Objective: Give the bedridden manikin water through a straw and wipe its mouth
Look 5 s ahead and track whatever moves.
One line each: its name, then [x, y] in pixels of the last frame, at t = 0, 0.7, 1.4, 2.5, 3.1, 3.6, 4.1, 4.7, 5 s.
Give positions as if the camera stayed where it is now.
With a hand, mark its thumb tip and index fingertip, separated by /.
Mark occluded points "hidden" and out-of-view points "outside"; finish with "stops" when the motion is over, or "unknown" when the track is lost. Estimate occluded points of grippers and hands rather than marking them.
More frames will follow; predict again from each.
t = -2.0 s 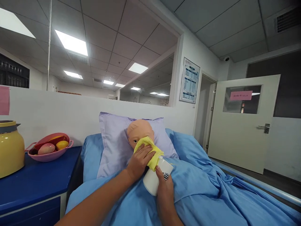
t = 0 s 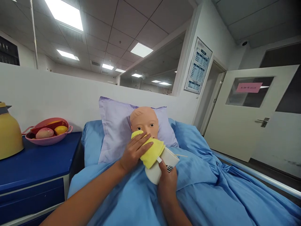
yellow cloth: [150, 149] [134, 160] [124, 167] stops
white mug with straw: [162, 166] [158, 166] [145, 173] [147, 169] [148, 171] [152, 169] stops
left hand: [147, 150]/[154, 145] [132, 159]/[134, 149] [123, 165]/[126, 158] stops
right hand: [160, 157]/[164, 152] [155, 160]/[158, 157] [140, 169]/[142, 161] [146, 159]/[143, 159] [146, 163]/[144, 159] [148, 163]/[148, 158] [150, 159]/[148, 158] [149, 161]/[148, 158] [149, 161]/[148, 158]

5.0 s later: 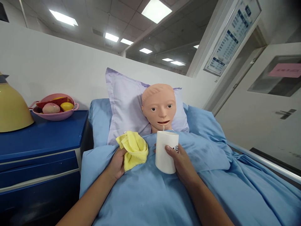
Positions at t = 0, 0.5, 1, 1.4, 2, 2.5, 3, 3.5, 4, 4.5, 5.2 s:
yellow cloth: [134, 149] [133, 148] [133, 149] [133, 148] [133, 148] [134, 148] [134, 149] [133, 149] [133, 149] [138, 144] [171, 118]
white mug with straw: [166, 152] [167, 152] [167, 152] [167, 152] [166, 153] [165, 153] [165, 153] [164, 154] [165, 153] [174, 150] [176, 149]
left hand: [133, 145]/[136, 140] [133, 145]/[136, 140] [133, 146]/[135, 140] [133, 147]/[135, 141] [133, 146]/[135, 140] [133, 146]/[135, 141] [133, 146]/[135, 141] [133, 146]/[135, 141] [133, 146]/[136, 141] [139, 138]/[139, 135] [171, 128]/[180, 123]
right hand: [165, 144]/[161, 141] [164, 144]/[161, 140] [165, 145]/[162, 140] [165, 145]/[161, 141] [162, 146]/[160, 141] [162, 147]/[160, 142] [161, 148]/[159, 141] [161, 148]/[159, 141] [162, 147]/[160, 140] [172, 143]/[172, 137] [178, 140]/[177, 134]

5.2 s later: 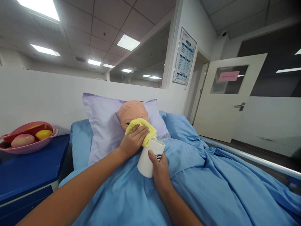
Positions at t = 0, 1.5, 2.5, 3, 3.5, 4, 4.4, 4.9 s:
yellow cloth: [142, 130] [136, 137] [136, 141] [139, 133] [135, 144] [140, 136] [135, 142] [141, 138]
left hand: [144, 138]/[150, 132] [139, 146]/[146, 140] [138, 149]/[143, 142] [141, 140]/[147, 134] [132, 149]/[141, 141] [141, 141]/[147, 132] [138, 150]/[144, 140] [144, 145]/[149, 137]

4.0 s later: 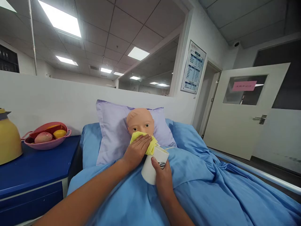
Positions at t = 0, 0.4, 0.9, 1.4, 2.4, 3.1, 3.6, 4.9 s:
yellow cloth: [146, 142] [141, 147] [147, 144] [135, 159] [117, 184] [116, 186] stops
white mug with straw: [155, 165] [154, 164] [157, 164] [152, 165] [145, 173] [147, 169] stops
left hand: [147, 147]/[153, 139] [143, 155]/[149, 146] [149, 151]/[155, 144] [130, 163]/[137, 153] [112, 178]/[116, 173] [111, 180]/[114, 176] [111, 182]/[114, 177] [110, 183]/[114, 177]
right hand: [152, 156]/[156, 151] [152, 156]/[155, 151] [156, 154]/[158, 150] [149, 158]/[153, 153] [142, 168]/[141, 163] [146, 161]/[142, 159] [146, 162]/[145, 160] [145, 160]/[146, 158]

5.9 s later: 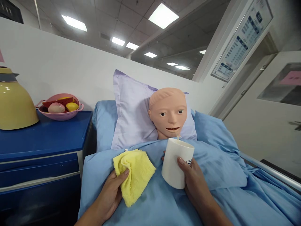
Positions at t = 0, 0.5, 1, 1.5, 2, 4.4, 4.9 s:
yellow cloth: [134, 173] [134, 174] [133, 175] [133, 175] [135, 173] [81, 117] [25, 136]
left hand: [129, 168]/[130, 161] [128, 169]/[129, 161] [129, 168]/[127, 161] [127, 168]/[126, 161] [131, 163]/[130, 158] [75, 116]/[82, 112] [16, 128]/[19, 126]

